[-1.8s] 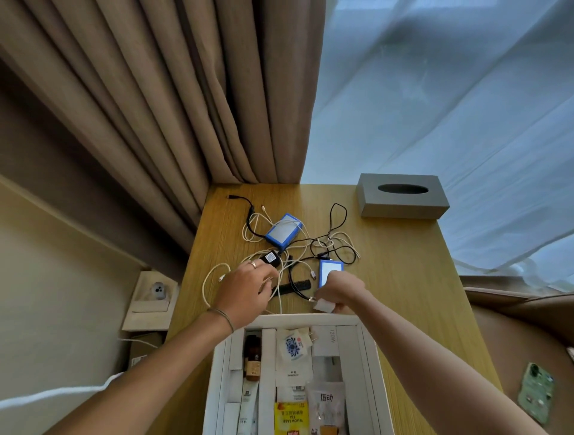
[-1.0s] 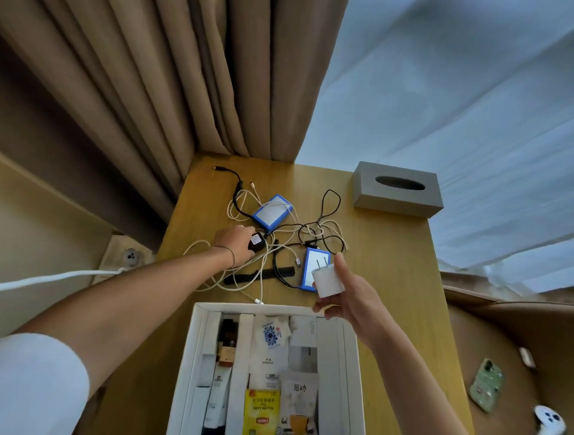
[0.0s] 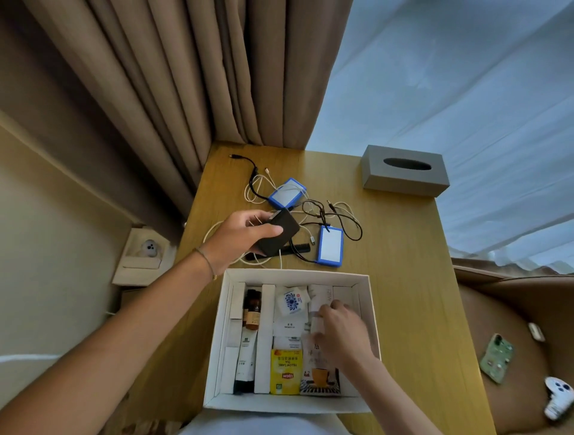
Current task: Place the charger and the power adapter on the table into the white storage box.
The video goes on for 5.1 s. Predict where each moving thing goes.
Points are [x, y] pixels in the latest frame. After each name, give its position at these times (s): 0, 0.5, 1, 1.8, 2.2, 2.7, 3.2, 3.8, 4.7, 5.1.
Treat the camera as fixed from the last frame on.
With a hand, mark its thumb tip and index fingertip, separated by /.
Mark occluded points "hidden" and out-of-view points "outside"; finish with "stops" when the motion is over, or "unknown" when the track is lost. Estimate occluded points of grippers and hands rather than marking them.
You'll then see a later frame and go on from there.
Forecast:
black power adapter with cord: [278, 231] [263, 303] [232, 259] [253, 199] [272, 224] [259, 249] [260, 223] [271, 275] [272, 271] [262, 295]
left hand: [278, 230]/[278, 222] [298, 262]/[292, 279] [239, 216]/[265, 206] [258, 187]/[205, 141] [259, 217]/[250, 176] [249, 217]/[270, 215] [230, 189]/[236, 190] [259, 213]/[268, 232] [261, 211]/[274, 230] [278, 228]/[291, 239]
right hand: [311, 326]/[318, 314] [303, 240]/[300, 252] [333, 230]/[332, 249] [285, 264]/[267, 272] [320, 245]/[302, 260] [342, 227]/[323, 222] [268, 274]/[254, 274] [304, 242]/[307, 253] [298, 262]/[295, 266] [325, 256]/[314, 245]

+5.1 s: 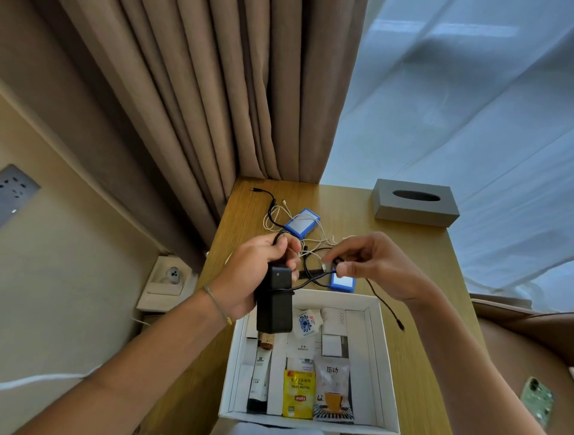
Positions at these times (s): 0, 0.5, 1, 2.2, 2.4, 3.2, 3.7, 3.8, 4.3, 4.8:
black power adapter with cord: [274, 299] [285, 226] [290, 287] [290, 288] [289, 276] [311, 299] [304, 351] [303, 358] [296, 375] [303, 348]
left hand: [289, 242]/[300, 251] [254, 204]/[263, 197] [284, 231]/[300, 240] [271, 241]/[282, 243] [265, 246]/[275, 243] [278, 313]/[283, 319] [305, 380]/[303, 377] [303, 391]/[303, 384] [276, 350]/[282, 354] [288, 288]/[293, 292]
right hand: [331, 268]/[321, 258] [272, 284]/[260, 295] [312, 250]/[314, 259] [297, 287]/[285, 290] [295, 300]/[287, 279] [339, 301]/[332, 297] [316, 335]/[322, 339] [316, 341]/[320, 341] [302, 359]/[307, 352] [320, 283]/[315, 286]

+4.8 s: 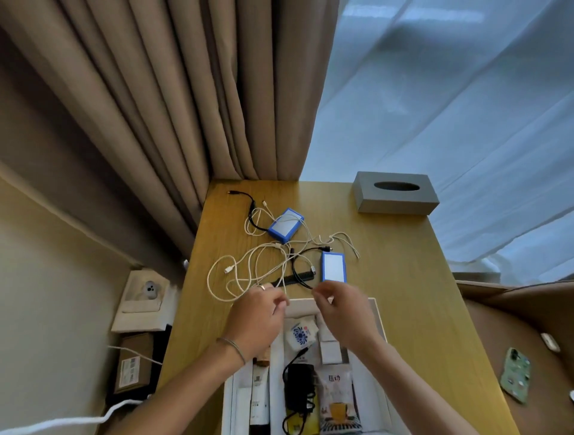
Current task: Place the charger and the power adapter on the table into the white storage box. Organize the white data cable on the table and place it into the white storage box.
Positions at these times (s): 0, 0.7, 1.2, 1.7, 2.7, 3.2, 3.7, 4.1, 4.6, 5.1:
long white data cable: [298, 243] [299, 240] [296, 236] [264, 209] [308, 238] [268, 222] [302, 263] [289, 218] [264, 244] [321, 261]
left hand: [283, 300]/[288, 304] [289, 276]/[283, 284] [290, 244]/[292, 258] [246, 156]/[263, 183] [331, 248]/[314, 274] [240, 179]/[282, 198] [288, 212]/[299, 252] [286, 213]/[309, 236] [267, 177]/[270, 212] [345, 245]/[325, 281]
right hand: [316, 291]/[310, 294] [318, 265]/[311, 267] [324, 253]/[316, 253] [272, 239]/[270, 235] [320, 220]/[314, 232] [293, 257]/[291, 279] [311, 246]/[316, 266] [315, 224]/[313, 242] [283, 306]/[282, 326] [343, 218]/[345, 235]

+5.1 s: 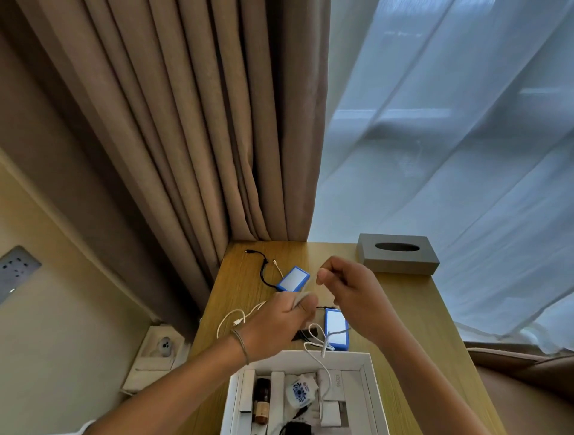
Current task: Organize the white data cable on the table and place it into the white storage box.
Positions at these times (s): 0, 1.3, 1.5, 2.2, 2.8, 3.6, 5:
long white data cable: [307, 309] [314, 323] [291, 298] [259, 304] [299, 338] [251, 297] [289, 343]
left hand: [319, 292]/[304, 324] [314, 308]/[302, 341] [298, 292]/[310, 319] [257, 267]/[268, 296] [319, 342]/[290, 361] [235, 262]/[269, 274] [311, 341]/[298, 364]
right hand: [319, 271]/[320, 285] [303, 289]/[312, 305] [304, 289]/[308, 309] [269, 361]/[276, 383] [310, 320]/[315, 332] [312, 336]/[311, 363] [339, 301]/[338, 319]

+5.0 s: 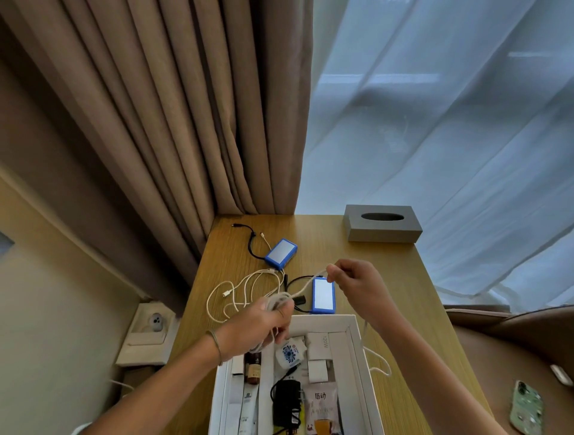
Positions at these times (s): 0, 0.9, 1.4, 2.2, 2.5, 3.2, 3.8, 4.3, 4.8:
long white data cable: [277, 306] [258, 270] [284, 300] [264, 288] [265, 290] [299, 333] [320, 397] [320, 408] [311, 420]
left hand: [299, 303]/[286, 325] [241, 234]/[264, 254] [283, 275]/[289, 313] [248, 253]/[274, 270] [267, 258]/[275, 284] [314, 328]/[300, 355] [329, 371]/[319, 394] [313, 371]/[309, 387] [277, 354]/[284, 357]
right hand: [325, 266]/[325, 282] [270, 317]/[277, 339] [311, 253]/[310, 270] [279, 326]/[274, 344] [285, 320]/[282, 337] [300, 317]/[305, 318] [317, 361]/[311, 356] [322, 373]/[315, 376] [314, 381]/[315, 380]

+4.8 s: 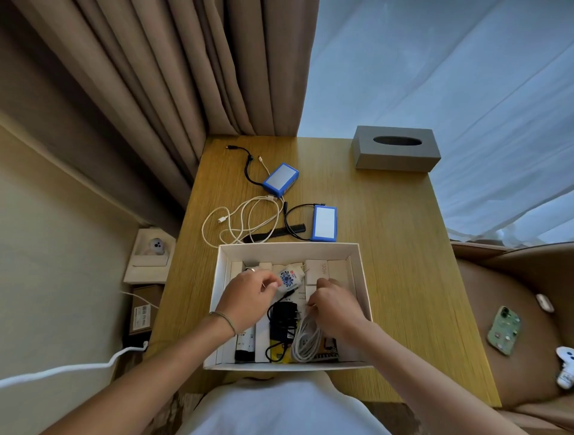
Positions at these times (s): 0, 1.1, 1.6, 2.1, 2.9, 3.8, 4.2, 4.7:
long white data cable: [307, 336] [313, 327] stops
off-white data cable: [240, 221] [224, 203] [225, 200] [190, 165] [198, 147] [319, 194] [296, 233] [273, 273]
left hand: [275, 279]/[281, 282] [243, 242]/[238, 235] [245, 229]/[240, 228] [229, 159]/[227, 176] [225, 113]/[202, 107] [287, 259]/[297, 260] [285, 258]/[273, 238] [255, 264]/[268, 260]
right hand: [311, 304]/[311, 302] [274, 215]/[265, 218] [276, 214]/[263, 212] [242, 172]/[240, 148] [221, 172]/[235, 140] [312, 190]/[301, 192] [305, 241]/[295, 250] [291, 298]/[292, 311]

